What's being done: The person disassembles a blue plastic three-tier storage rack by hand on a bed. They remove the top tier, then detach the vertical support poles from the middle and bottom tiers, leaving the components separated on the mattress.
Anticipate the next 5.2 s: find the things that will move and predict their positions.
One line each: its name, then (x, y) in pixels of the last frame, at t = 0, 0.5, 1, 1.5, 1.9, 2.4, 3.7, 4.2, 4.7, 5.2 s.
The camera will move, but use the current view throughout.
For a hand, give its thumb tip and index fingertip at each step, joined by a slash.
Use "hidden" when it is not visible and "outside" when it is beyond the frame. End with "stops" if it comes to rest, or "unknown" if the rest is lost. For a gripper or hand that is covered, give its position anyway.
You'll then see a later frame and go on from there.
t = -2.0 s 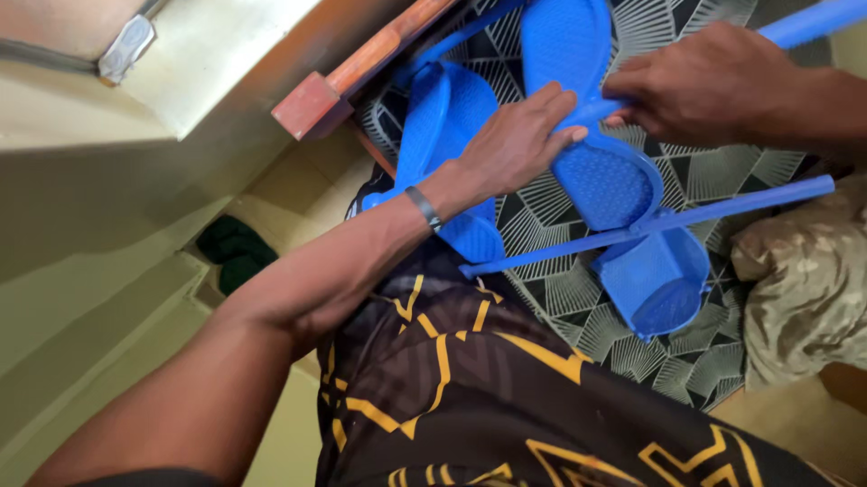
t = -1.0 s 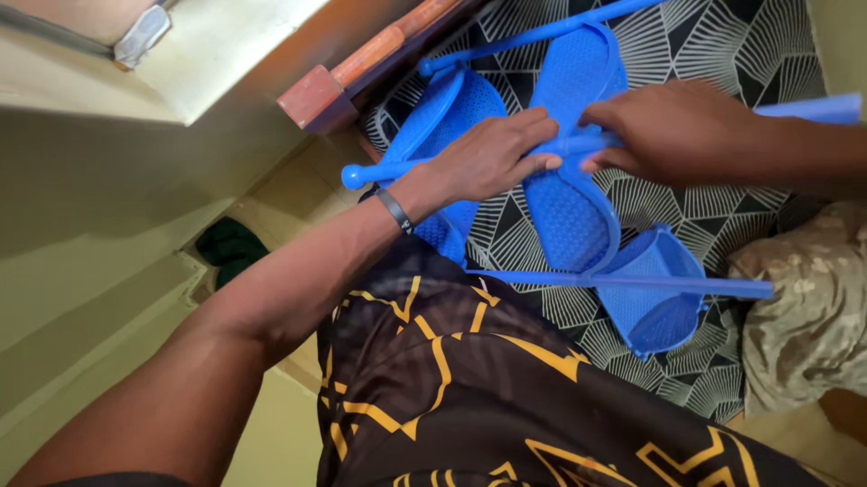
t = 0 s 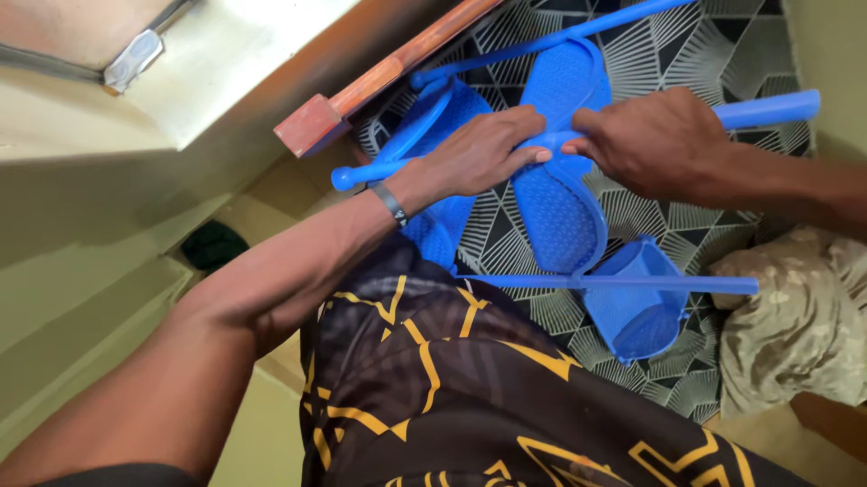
blue plastic storage rack: (508, 176) (510, 175) (508, 176) (507, 165) (508, 168) (515, 174) (523, 162) (518, 158) (519, 165) (527, 166)
blue plastic support pole: (691, 122) (649, 145) (655, 157) (683, 138) (682, 162) (680, 169) (679, 179) (688, 154) (692, 162) (657, 185)
left hand: (549, 159)/(533, 139) (551, 168)/(538, 147) (549, 176)/(537, 154) (551, 160)/(539, 141) (553, 170)/(547, 149) (556, 174)/(548, 150) (565, 173)/(555, 152) (565, 160)/(550, 142) (560, 169)/(546, 149) (557, 171)/(544, 152)
right hand: (572, 155)/(598, 139) (549, 148)/(588, 174) (556, 164)/(580, 174) (579, 162)/(603, 140) (574, 170)/(593, 193) (572, 181)/(601, 181) (573, 182)/(588, 185) (587, 162)/(597, 149) (567, 175)/(592, 170) (569, 182)/(584, 163)

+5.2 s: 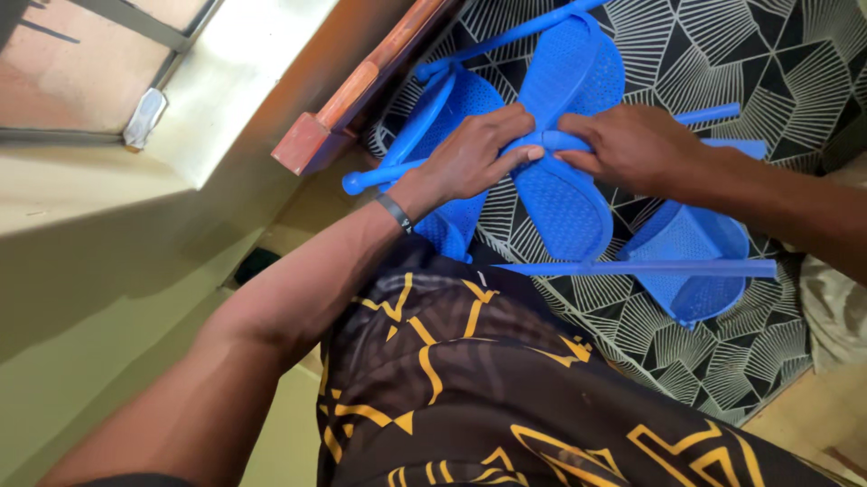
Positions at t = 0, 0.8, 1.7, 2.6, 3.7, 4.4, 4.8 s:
blue plastic storage rack: (512, 160) (507, 162) (518, 164) (581, 146) (591, 123) stops
blue plastic support pole: (657, 146) (701, 114) (656, 132) (702, 169) (689, 203) (776, 257) (719, 270)
left hand: (541, 158)/(527, 141) (548, 160)/(534, 140) (542, 152)/(522, 134) (533, 157)/(530, 122) (631, 163)/(636, 158) (734, 222)/(716, 217) outside
right hand: (562, 165)/(575, 141) (569, 155)/(574, 136) (592, 117)/(611, 98) (697, 209)/(731, 193) (768, 213)/(763, 197) (832, 290)/(837, 282) (700, 334)/(694, 324)

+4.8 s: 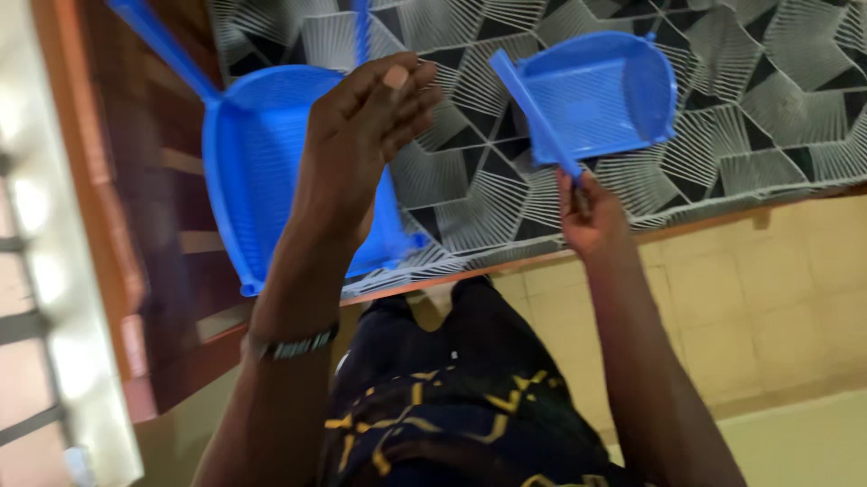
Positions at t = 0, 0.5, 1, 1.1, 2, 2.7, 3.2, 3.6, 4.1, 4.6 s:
blue plastic storage rack: (291, 176) (291, 176) (291, 176) (291, 176) (291, 176) (274, 199) (313, 238) (294, 249) (283, 247) (293, 240)
blue plastic support pole: (536, 116) (533, 115) (512, 124) (511, 124) hidden hidden hidden hidden hidden hidden
left hand: (398, 88)/(418, 69) (639, 162)/(630, 159) (569, 167)/(572, 174) (565, 165)/(568, 171) (388, 304)/(397, 300) (280, 241)/(257, 227) (314, 239)/(292, 234) (299, 230)/(287, 240) (278, 243)/(275, 258) (294, 221)/(240, 215)
right hand: (588, 174)/(576, 172) (561, 160)/(553, 163) (549, 151)/(541, 157) (548, 154)/(541, 159) (405, 259)/(393, 218) (336, 261)/(322, 225) (304, 229)/(299, 206) (242, 153)/(250, 149) (205, 124)/(226, 147) (229, 121)/(226, 93)

